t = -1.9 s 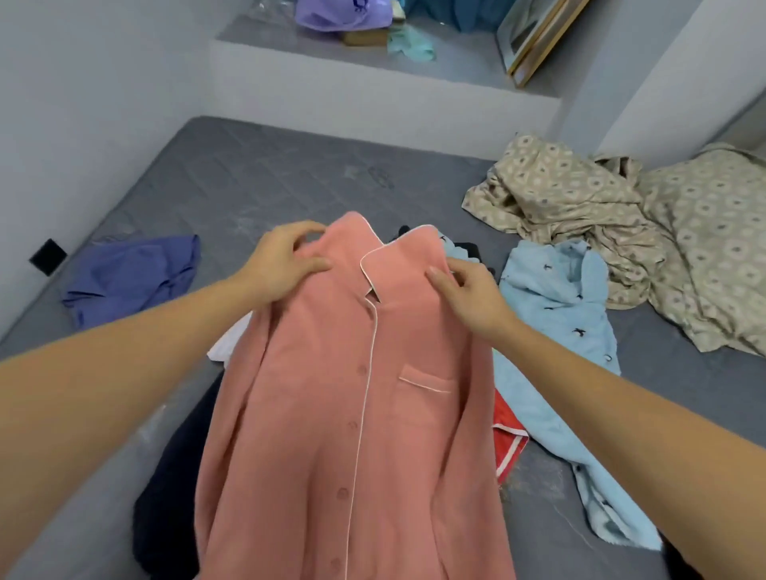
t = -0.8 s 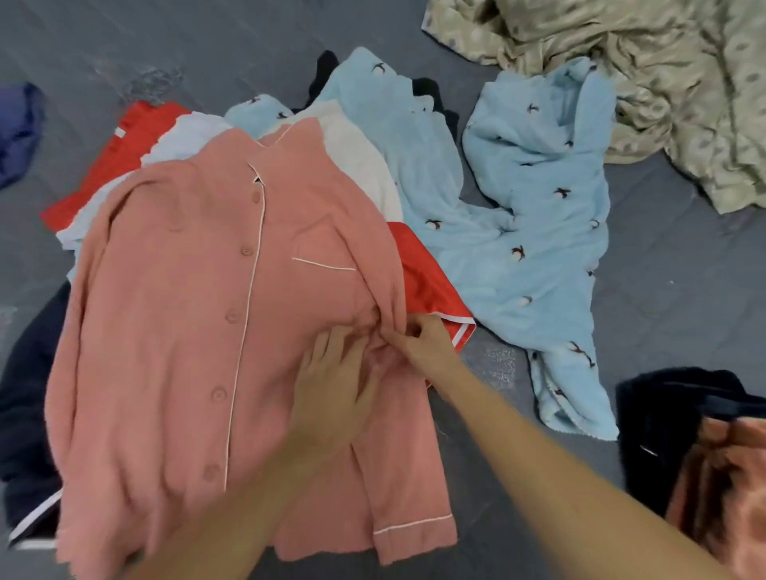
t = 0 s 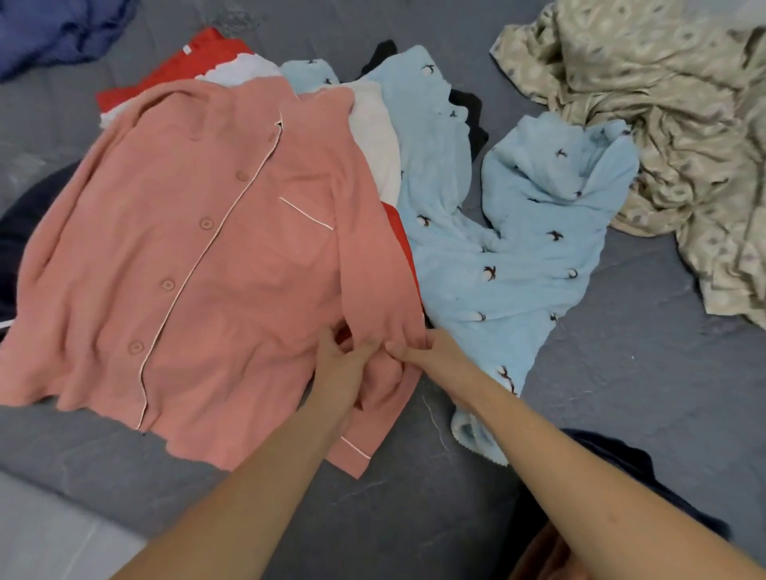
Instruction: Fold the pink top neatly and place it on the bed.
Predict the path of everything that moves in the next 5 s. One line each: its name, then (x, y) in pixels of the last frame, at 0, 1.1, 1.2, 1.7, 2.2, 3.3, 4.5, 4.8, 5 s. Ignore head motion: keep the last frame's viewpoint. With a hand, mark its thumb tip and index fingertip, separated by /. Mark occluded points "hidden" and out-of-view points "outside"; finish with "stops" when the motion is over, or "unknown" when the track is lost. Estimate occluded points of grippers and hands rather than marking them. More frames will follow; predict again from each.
pink button-up pajama top: (209, 269) (273, 257) (271, 256) (237, 260) (237, 260) (157, 222) (132, 187) (164, 201) (166, 195)
left hand: (377, 334)/(355, 317) (492, 311)/(479, 293) (480, 310)/(471, 301) (460, 307)/(465, 274) (245, 176)/(256, 142) (29, 91)/(20, 95) outside outside outside
right hand: (387, 341)/(388, 341) (581, 313)/(592, 312) (588, 324)/(589, 312) (507, 308)/(510, 277) (285, 196)/(296, 162) (69, 96)/(71, 95) (24, 28)/(30, 23) (52, 44)/(62, 51) (48, 34)/(63, 43)

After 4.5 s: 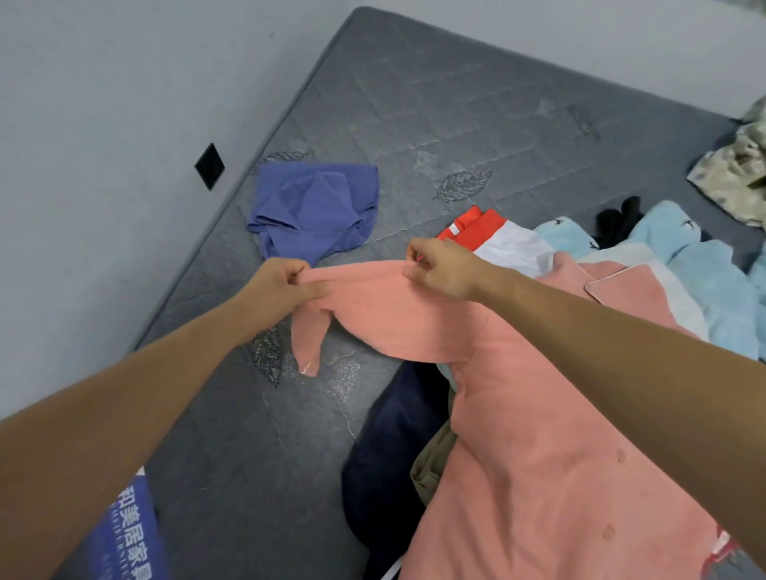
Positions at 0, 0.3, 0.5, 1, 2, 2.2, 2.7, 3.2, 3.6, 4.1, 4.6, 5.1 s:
pink button-up pajama top: (569, 437) (560, 428) (557, 421) (575, 419) (575, 419) (575, 419) (575, 419) (671, 415) (712, 428) (622, 449) (559, 434) (502, 390)
left hand: (331, 291)/(302, 293) (322, 313)/(302, 310) (289, 333)/(273, 327) (311, 321)/(322, 288) (661, 365)/(630, 327) (757, 427)/(709, 384) outside outside outside outside (390, 309)/(392, 328) (242, 302)/(250, 302)
right hand: (407, 271)/(413, 267) (402, 269)/(412, 274) (396, 259)/(404, 263) (406, 302)/(405, 288) (652, 359)/(648, 324) (747, 413)/(742, 376) outside outside outside outside (487, 325)/(492, 332) (357, 311)/(378, 317)

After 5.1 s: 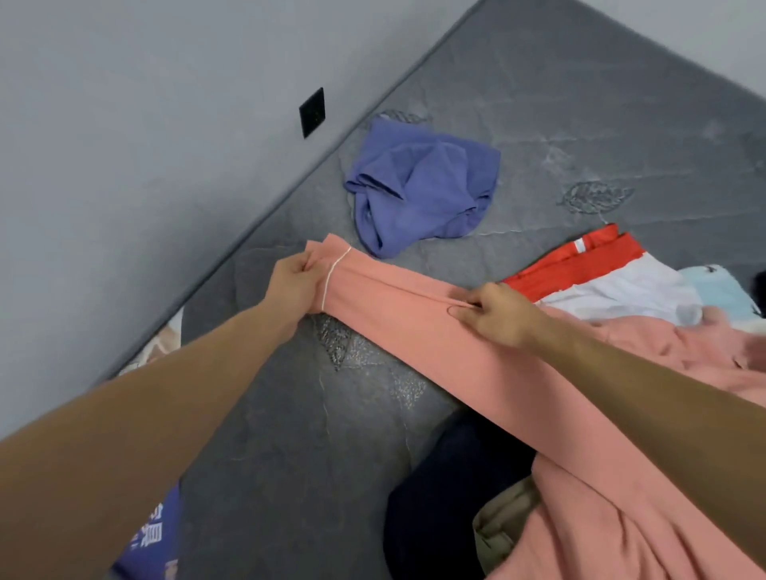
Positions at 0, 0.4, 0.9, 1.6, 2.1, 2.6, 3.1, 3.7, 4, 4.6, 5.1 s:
pink button-up pajama top: (616, 460) (610, 465) (629, 468) (587, 486) (587, 486) (583, 491) (615, 541) (607, 522) (604, 526) (602, 520) (594, 508)
left hand: (325, 264)/(333, 268) (304, 257)/(304, 266) (501, 325)/(500, 300) (577, 343)/(578, 315) (602, 466)/(605, 413) outside outside outside outside outside outside
right hand: (451, 310)/(473, 325) (430, 286)/(455, 298) (541, 339)/(537, 321) (623, 341)/(621, 327) (653, 524)/(668, 466) outside outside outside outside outside outside

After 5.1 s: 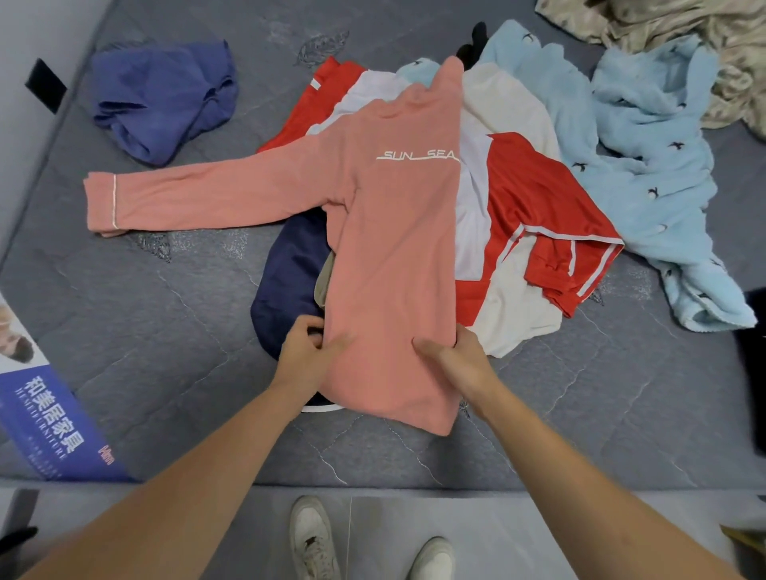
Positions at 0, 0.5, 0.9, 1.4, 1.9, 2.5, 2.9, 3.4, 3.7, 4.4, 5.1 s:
pink button-up pajama top: (391, 245) (395, 250) (393, 256) (398, 262) (398, 262) (378, 215) (380, 211) (401, 236) (395, 243) (385, 234) (399, 254)
left hand: (354, 336)/(334, 329) (355, 373)/(341, 359) (352, 379)/(356, 383) (342, 337)/(329, 304) (216, 211)/(195, 180) (135, 194)/(95, 187) (200, 157)/(184, 145) (316, 208)/(312, 178) (271, 205)/(245, 185) (332, 115)/(331, 123) (431, 147)/(430, 135)
right hand: (414, 338)/(426, 325) (430, 390)/(436, 375) (449, 398)/(447, 392) (435, 339)/(451, 297) (265, 195)/(269, 151) (230, 192)/(243, 163) (214, 144)/(189, 144) (318, 161)/(307, 109) (315, 181)/(318, 150) (346, 90)/(307, 111) (435, 139)/(420, 136)

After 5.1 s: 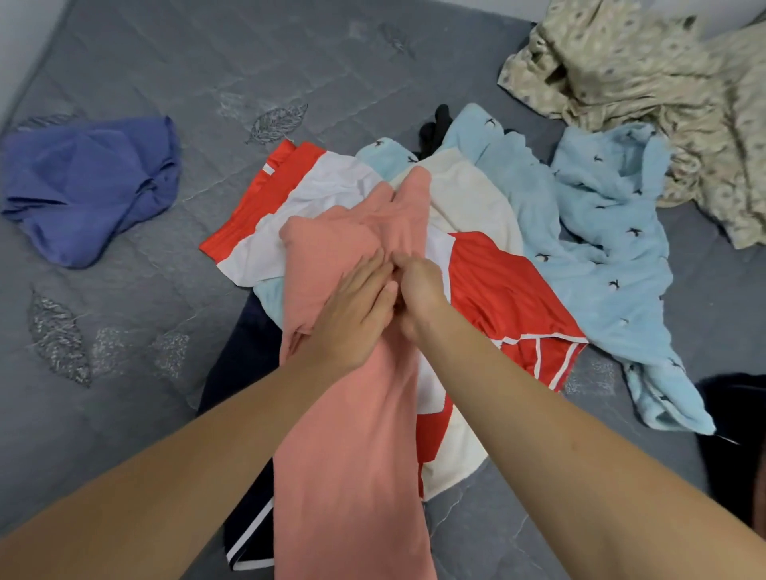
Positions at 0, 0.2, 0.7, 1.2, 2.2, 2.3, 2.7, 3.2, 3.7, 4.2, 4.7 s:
pink button-up pajama top: (353, 389) (354, 382) (353, 379) (353, 379) (355, 445) (358, 470) (364, 495) (369, 474) (359, 373) (357, 365) (361, 414)
left hand: (385, 285)/(386, 259) (385, 295)/(391, 265) (325, 298)/(300, 257) (309, 474)/(280, 423) outside outside outside outside (296, 405)/(283, 379) (305, 462)/(301, 460) (298, 522)/(259, 527)
right hand: (391, 264)/(376, 259) (423, 273)/(421, 240) (387, 286)/(397, 250) (395, 469)/(415, 415) outside/(455, 565) outside outside outside (431, 405)/(446, 372) (400, 467)/(411, 458) (426, 512)/(464, 493)

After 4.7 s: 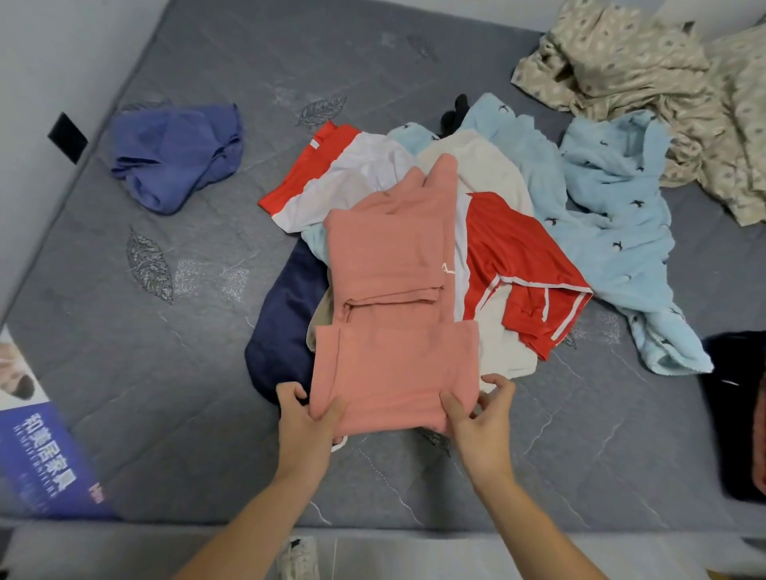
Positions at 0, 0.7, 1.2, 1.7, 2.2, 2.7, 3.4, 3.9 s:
pink button-up pajama top: (393, 313) (404, 332) (419, 287) (412, 240) (405, 237) (404, 252) (408, 252) (403, 257)
left hand: (340, 398)/(309, 395) (348, 445)/(363, 418) (355, 289)/(350, 294) (368, 196)/(355, 171) (381, 239)/(366, 220) (359, 249)/(350, 225) (395, 266)/(388, 237) (357, 264)/(331, 278)
right hand: (445, 393)/(477, 379) (479, 435)/(469, 404) (494, 295)/(497, 275) (443, 193)/(452, 172) (417, 226)/(422, 198) (420, 234)/(421, 206) (424, 256)/(428, 220) (433, 262)/(468, 248)

